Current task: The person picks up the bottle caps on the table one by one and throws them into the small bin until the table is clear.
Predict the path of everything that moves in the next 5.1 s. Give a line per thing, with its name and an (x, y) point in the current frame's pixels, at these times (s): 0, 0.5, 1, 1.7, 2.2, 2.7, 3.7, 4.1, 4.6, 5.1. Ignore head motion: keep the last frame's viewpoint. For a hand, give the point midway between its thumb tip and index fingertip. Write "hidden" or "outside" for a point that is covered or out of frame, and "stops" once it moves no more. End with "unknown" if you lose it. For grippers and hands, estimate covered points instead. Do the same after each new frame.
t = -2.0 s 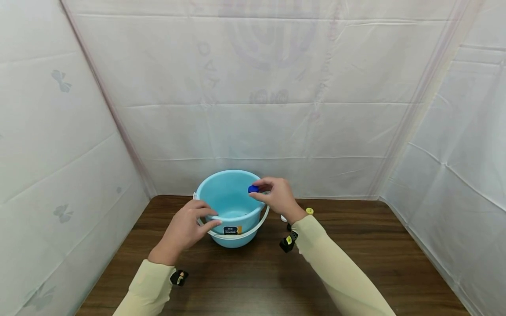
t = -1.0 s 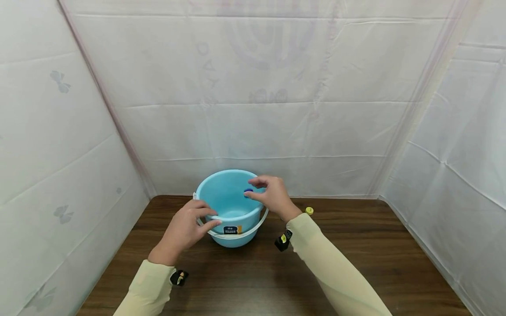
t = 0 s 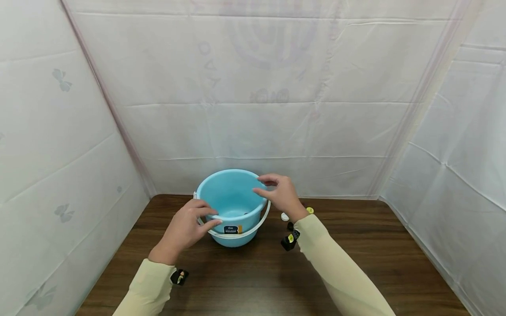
right hand: (249, 186) (261, 186) (271, 188) (278, 198) (280, 205) (282, 212) (282, 219) (284, 223) stops

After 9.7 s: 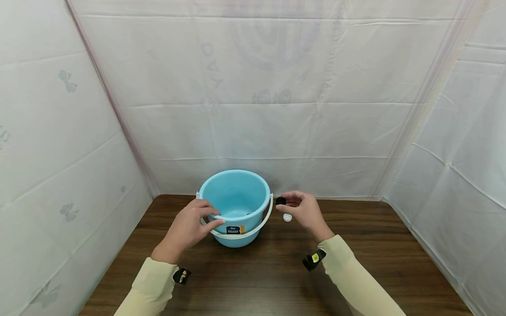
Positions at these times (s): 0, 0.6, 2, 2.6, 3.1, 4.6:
black bottle cap: (281, 201) (275, 196) (258, 188) (253, 189) (250, 189) hidden
right hand: (273, 203) (267, 198) (250, 189) (245, 190) (241, 190) (261, 187)

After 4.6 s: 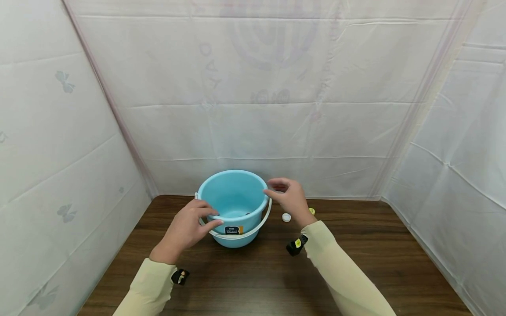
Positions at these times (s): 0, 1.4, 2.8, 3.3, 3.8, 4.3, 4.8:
right hand: (260, 187) (285, 198) (281, 215) stops

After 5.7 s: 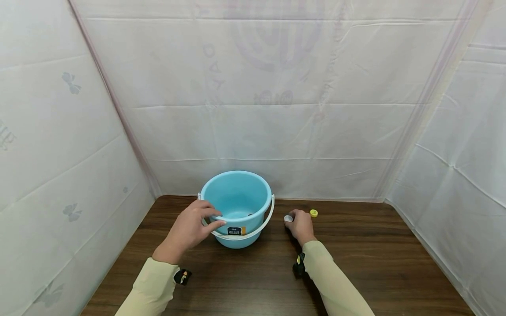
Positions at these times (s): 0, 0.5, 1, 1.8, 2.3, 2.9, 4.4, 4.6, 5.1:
white bottle cap: (288, 219) (289, 218) (289, 216) (289, 210) (288, 206) (282, 200) (256, 194) stops
right hand: (282, 220) (283, 219) (283, 218) (282, 211) (281, 207) (275, 201) (249, 195) stops

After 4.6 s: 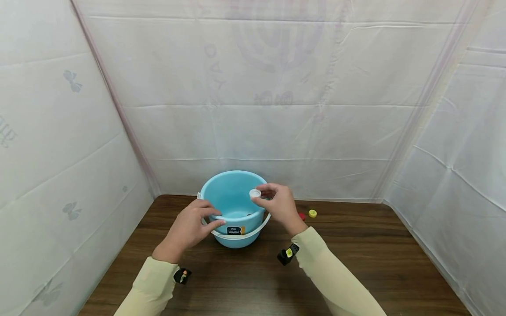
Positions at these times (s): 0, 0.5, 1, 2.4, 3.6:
right hand: (247, 194) (246, 193) (247, 192) (271, 193) (289, 204)

